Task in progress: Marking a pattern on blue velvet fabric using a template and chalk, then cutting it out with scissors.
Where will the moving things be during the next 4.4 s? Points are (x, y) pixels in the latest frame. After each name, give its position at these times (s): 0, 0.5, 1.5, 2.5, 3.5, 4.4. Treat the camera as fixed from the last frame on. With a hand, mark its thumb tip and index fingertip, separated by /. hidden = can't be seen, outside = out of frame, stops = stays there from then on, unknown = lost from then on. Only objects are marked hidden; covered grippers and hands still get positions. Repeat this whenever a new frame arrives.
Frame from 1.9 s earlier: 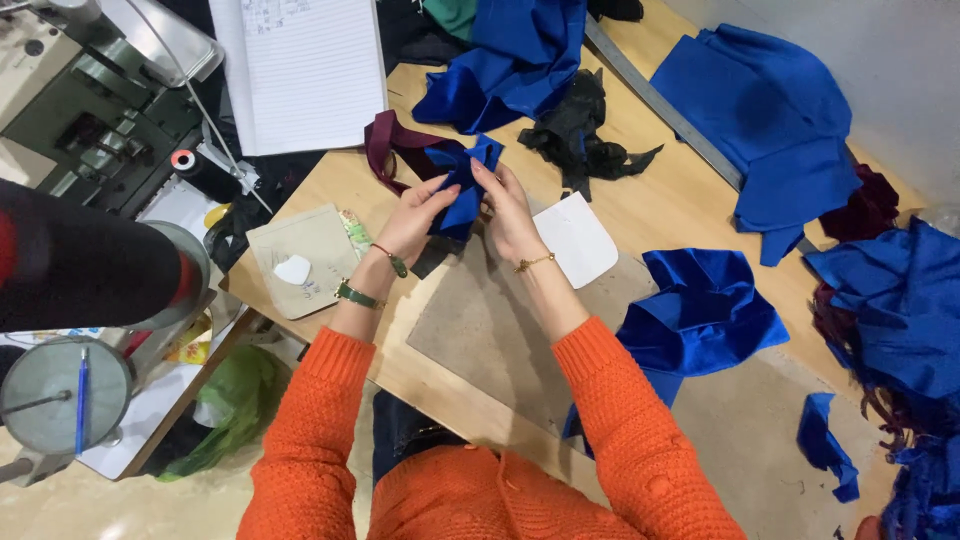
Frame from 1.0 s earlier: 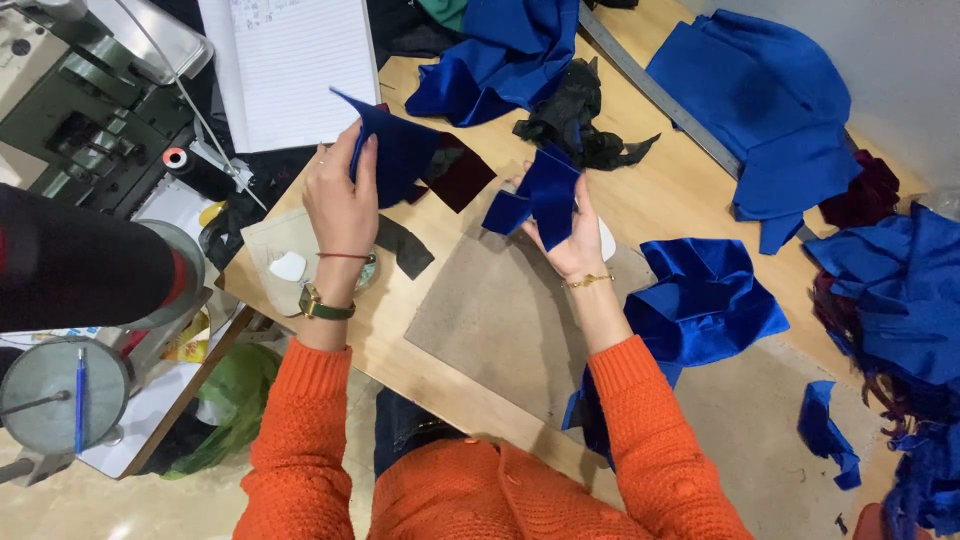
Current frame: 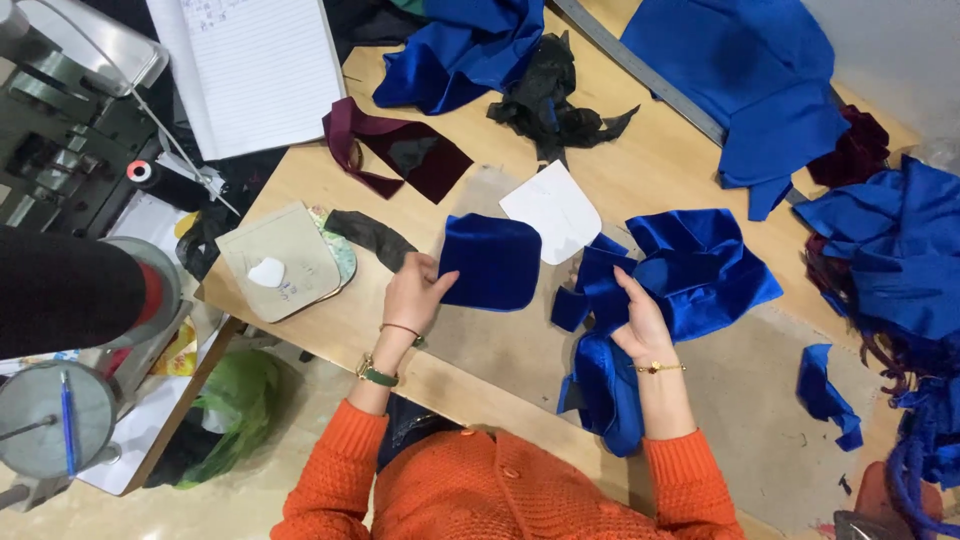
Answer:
rounded blue velvet pocket piece: (490, 262) (486, 251) (462, 254) hidden hidden hidden
small notched blue velvet piece: (597, 285) (612, 307) (495, 282) (495, 282) hidden hidden
long shiny blue velvet piece: (690, 282) (690, 282) (690, 282) (658, 320) (581, 290) (581, 289)
crumpled blue velvet panel: (462, 51) (462, 51) (462, 51) (462, 51) (462, 51) (475, 12)
left hand: (460, 275)/(432, 265) (468, 240)/(458, 233) (459, 256)/(439, 239) (480, 287)/(454, 244) (532, 288)/(519, 251) (519, 60)/(475, 18)
right hand: (604, 263)/(600, 266) (625, 284)/(612, 283) (556, 277)/(571, 246) (668, 360)/(709, 339) (539, 393)/(537, 354) (651, 342)/(662, 341)

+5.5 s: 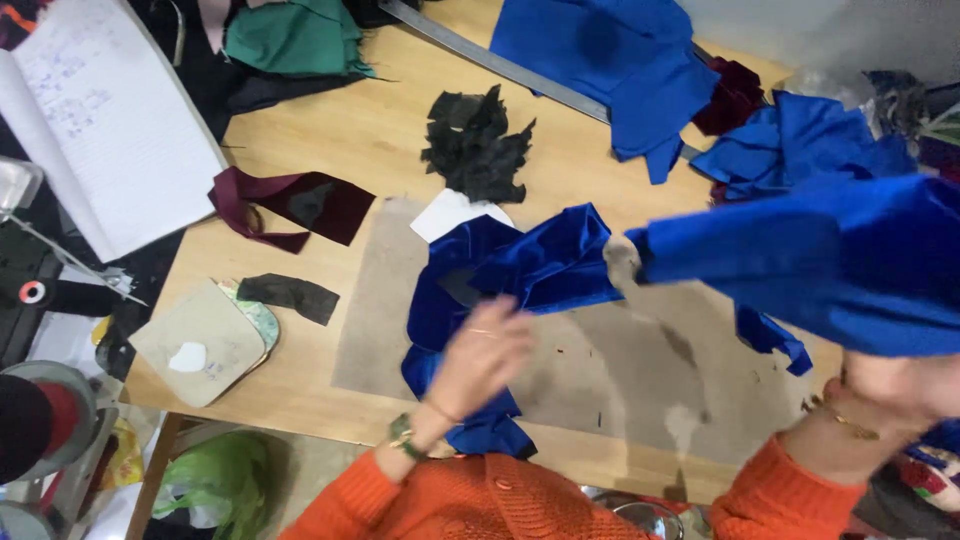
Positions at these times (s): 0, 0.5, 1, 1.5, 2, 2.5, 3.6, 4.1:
rounded blue velvet pocket piece: hidden hidden hidden hidden hidden hidden (295, 335) (281, 377)
long shiny blue velvet piece: (495, 285) (495, 285) (495, 285) (495, 285) (495, 285) (495, 285) (495, 285) (529, 279)
crumpled blue velvet panel: (825, 262) (682, 326) (666, 306) (751, 335) (711, 340) (689, 340) (591, 322) (484, 344)
left hand: (526, 355)/(529, 346) (419, 345)/(405, 324) (443, 334)/(422, 308) (468, 327)/(481, 278) (504, 317)/(476, 279) (513, 307)/(480, 272) (271, 341)/(272, 330) (264, 381)/(265, 372)
right hand: (908, 260)/(908, 211) (836, 293)/(725, 240) (772, 270)/(722, 240) (877, 326)/(830, 271) (848, 331)/(808, 283) (830, 339)/(768, 288) (653, 306)/(618, 293) (511, 353)/(437, 297)

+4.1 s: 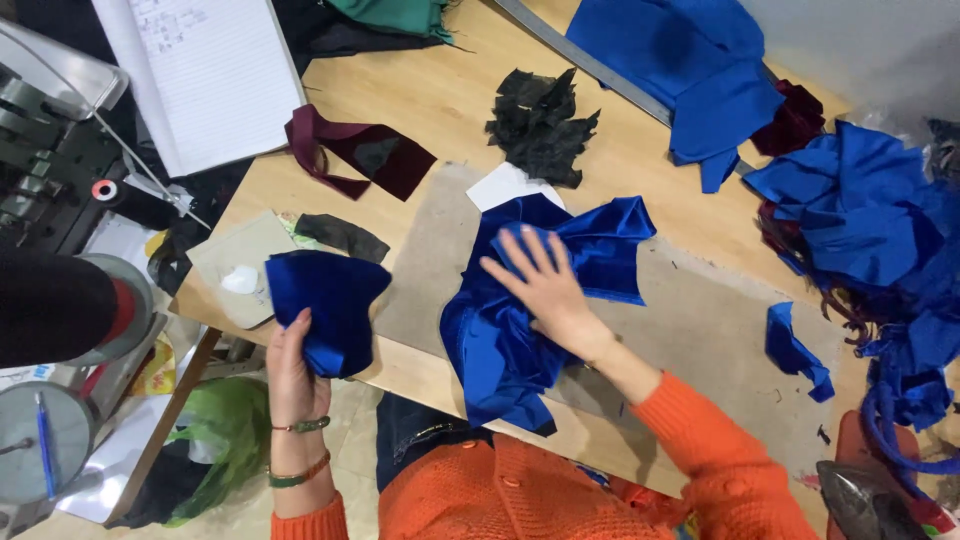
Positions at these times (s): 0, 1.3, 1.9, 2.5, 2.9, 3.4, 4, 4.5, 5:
rounded blue velvet pocket piece: (327, 307) (246, 357) (269, 277) outside (189, 34) stops
long shiny blue velvet piece: (578, 255) outside (190, 108) stops
crumpled blue velvet panel: (518, 315) outside (112, 2) stops
small blue fabric panel: (720, 120) (720, 120) (720, 120) (720, 120) (720, 120) (720, 120) (744, 142) (614, 293) (610, 295)
white pocket template: (510, 187) (510, 187) (510, 187) (510, 187) (510, 187) (507, 179) (491, 145) stops
maroon velvet strip: (357, 152) (357, 152) (372, 140) (410, 120) stops
bunch of black fabric scraps: (540, 126) (540, 126) (540, 126) (540, 126) (540, 126) (544, 112) (515, 74) stops
left hand: (304, 312)/(306, 304) (241, 372)/(253, 359) (260, 287)/(267, 276) (188, 33)/(188, 40) (289, 123)/(228, 107) (536, 223)/(551, 209) (593, 201)/(593, 153) (545, 269)/(552, 256) (594, 299)/(574, 260)
right hand: (540, 330)/(481, 261) outside (397, 180)/(387, 150) (447, 246)/(440, 210) (572, 240)/(586, 203) (675, 196)/(698, 161) (823, 119)/(859, 109) (728, 270)/(749, 261) (614, 286)/(645, 267)

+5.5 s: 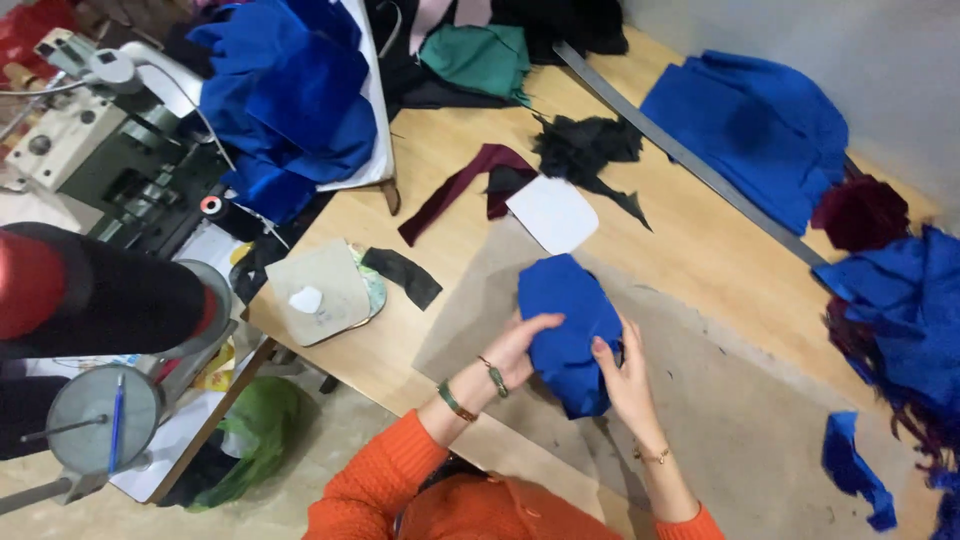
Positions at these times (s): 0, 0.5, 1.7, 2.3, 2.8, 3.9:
small blue fabric panel: (570, 330) outside hidden (345, 22) (345, 22) hidden
wide folded blue fabric panel: (747, 132) (747, 132) (732, 119) (846, 99) (560, 263) (363, 21)
left hand: (568, 310)/(548, 293) outside (598, 328)/(599, 284) (591, 298)/(575, 257) (484, 261)/(547, 248) outside
right hand: (598, 342)/(612, 318) (607, 364)/(624, 332) (732, 147)/(804, 113) (910, 69)/(910, 57) (583, 243)/(595, 223) (580, 343)/(597, 305)

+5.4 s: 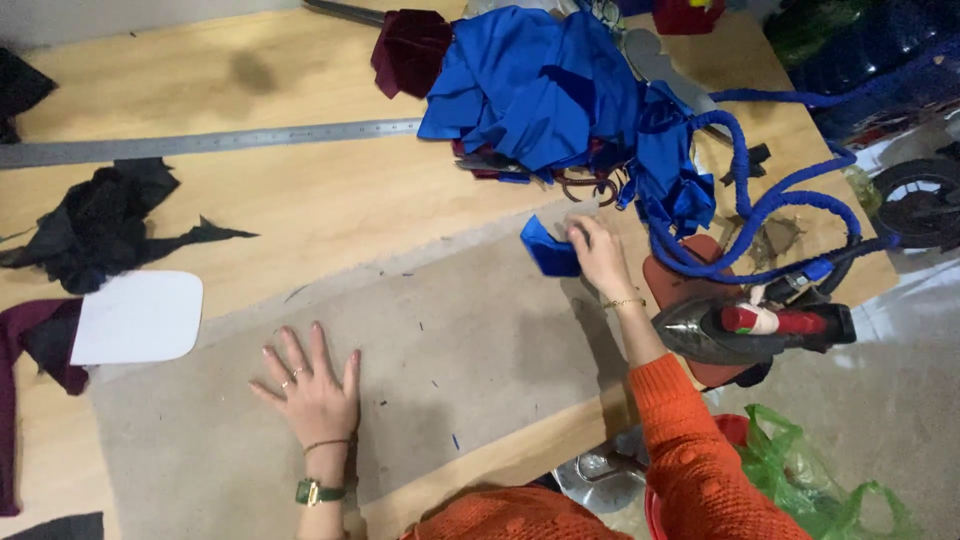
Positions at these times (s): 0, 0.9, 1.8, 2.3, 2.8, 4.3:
narrow blue velvet scrap: (550, 251) (472, 310) (249, 232) stops
large blue velvet cloth: (533, 93) (533, 93) (527, 87) (426, 199) (315, 216) (281, 342)
left hand: (356, 354)/(316, 326) (433, 324)/(434, 333) (342, 258)/(325, 228) (146, 311)/(203, 261) (266, 302)/(202, 283) (290, 384)/(236, 366)
right hand: (570, 230)/(566, 220) (464, 300)/(452, 289) (517, 122)/(517, 117) (483, 269)/(474, 248) (566, 174)/(575, 150) (404, 309)/(387, 267)

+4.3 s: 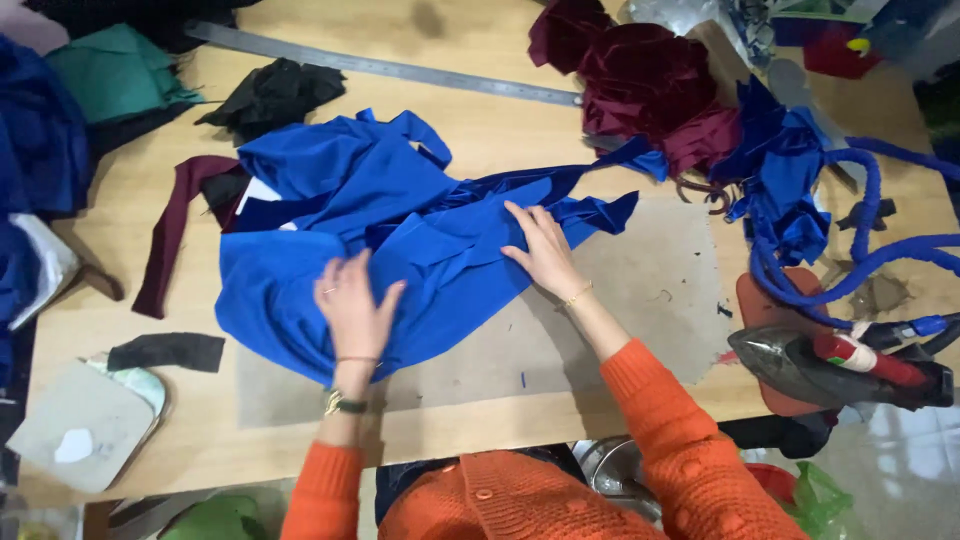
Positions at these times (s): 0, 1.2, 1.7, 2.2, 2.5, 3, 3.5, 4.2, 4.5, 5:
large blue velvet cloth: (398, 247) (431, 289) (423, 110) (448, 179) (451, 246) (439, 267) (437, 274) (437, 281) (437, 279) (422, 264)
left hand: (399, 283)/(365, 251) (402, 455)/(420, 417) (199, 88)/(201, 75) unknown
right hand: (508, 250)/(507, 207) (545, 446)/(560, 444) unknown

